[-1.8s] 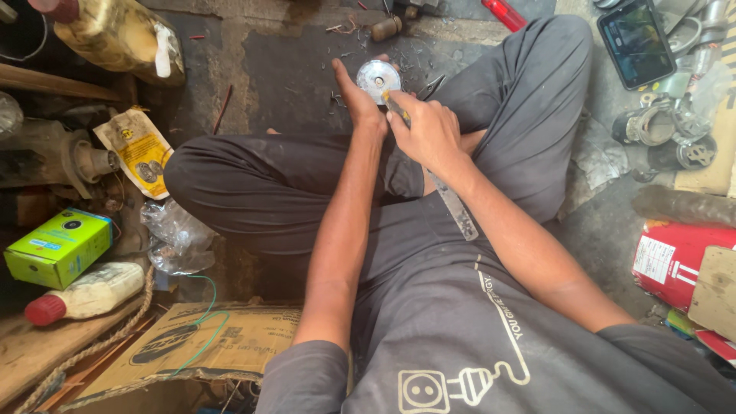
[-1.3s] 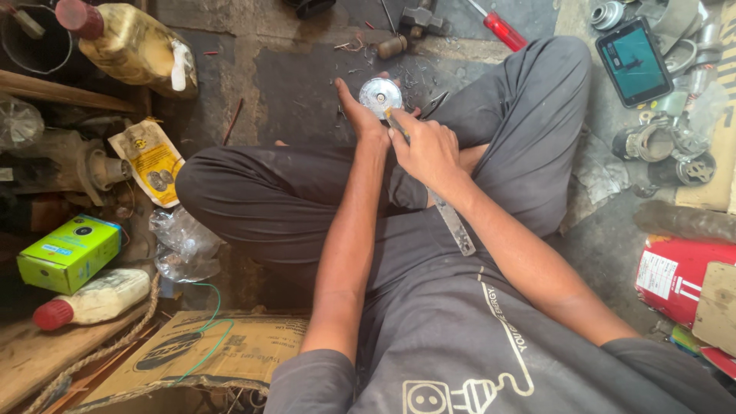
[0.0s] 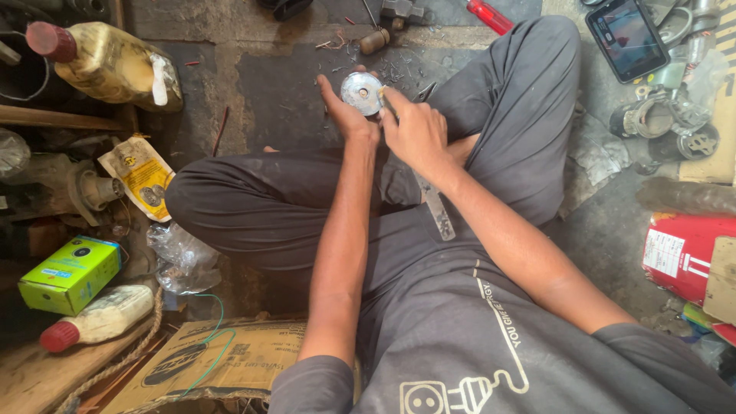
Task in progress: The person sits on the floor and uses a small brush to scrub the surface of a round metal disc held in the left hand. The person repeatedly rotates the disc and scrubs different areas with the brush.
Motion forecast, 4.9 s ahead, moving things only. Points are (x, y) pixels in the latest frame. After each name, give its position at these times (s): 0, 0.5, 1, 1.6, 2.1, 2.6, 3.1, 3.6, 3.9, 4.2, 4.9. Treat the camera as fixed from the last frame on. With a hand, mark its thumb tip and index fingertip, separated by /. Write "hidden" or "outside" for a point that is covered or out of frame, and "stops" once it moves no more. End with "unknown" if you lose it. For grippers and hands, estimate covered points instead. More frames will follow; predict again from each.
round silver metal disc: (362, 93) (360, 93) (360, 91) (359, 88) (370, 88) (373, 92) (372, 92) (376, 91) (374, 87) (373, 90) (378, 92)
long flat metal brush tool with yellow tip: (419, 170) (416, 171) (421, 174) (420, 174) (431, 170) (429, 167) (433, 173) stops
left hand: (316, 80)/(357, 69) (314, 80)/(352, 67) (314, 77)/(354, 67) (314, 76)/(353, 64) (326, 67)/(374, 66) (328, 68)/(376, 68) (327, 68)/(377, 71) (331, 63)/(381, 69) stops
right hand: (383, 113)/(383, 91) (384, 117)/(385, 93) (386, 120)/(387, 96) (383, 124)/(380, 99) (387, 121)/(385, 99) stops

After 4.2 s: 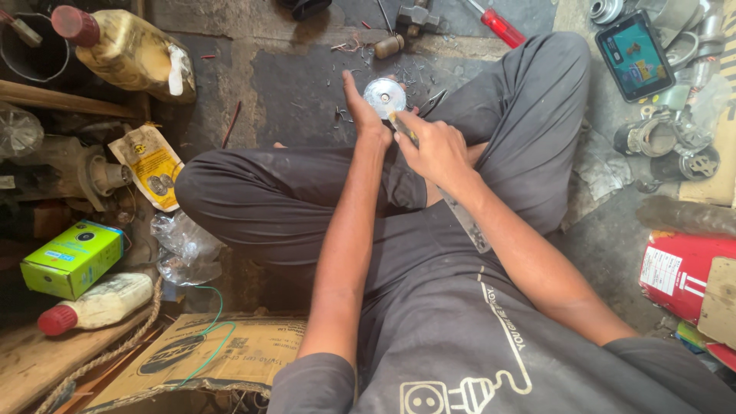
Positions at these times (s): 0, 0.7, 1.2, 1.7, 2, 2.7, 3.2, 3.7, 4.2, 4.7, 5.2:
long flat metal brush tool with yellow tip: (438, 183) (440, 182) (438, 182) (436, 184) (435, 184) (436, 189) (439, 191) (437, 203) (438, 196) (441, 188) (445, 194)

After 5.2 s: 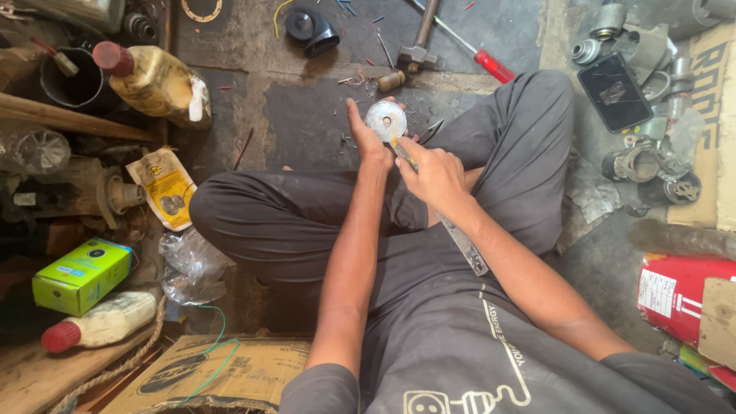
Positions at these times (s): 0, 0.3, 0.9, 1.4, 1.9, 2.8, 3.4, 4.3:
long flat metal brush tool with yellow tip: (437, 208) (435, 203) (432, 202) (435, 200) (441, 206) (438, 200) (444, 193) (441, 194)
left hand: (347, 102)/(391, 101) (348, 103)/(393, 103) (349, 100)/(397, 100) (348, 102)/(395, 102) (343, 101)/(390, 101) (348, 95)/(396, 105) (357, 98)/(394, 97) (363, 98)/(382, 103)
right hand: (398, 160)/(398, 138) (398, 156)/(399, 136) (399, 156)/(400, 137) (399, 155)/(400, 133) (402, 157)/(400, 135) (402, 153)/(403, 132) (415, 143)/(417, 125) (409, 144)/(412, 129)

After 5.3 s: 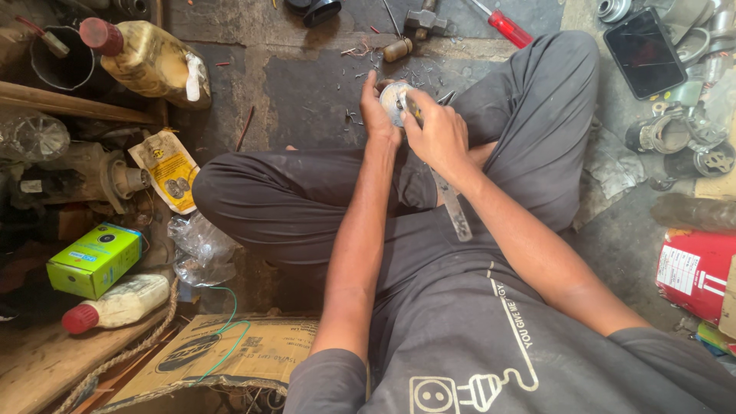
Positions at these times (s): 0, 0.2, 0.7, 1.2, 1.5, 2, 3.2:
left hand: (371, 74)/(388, 84) (369, 72)/(388, 83) (353, 79)/(387, 84) (355, 77)/(386, 82) (349, 83)/(382, 85) stops

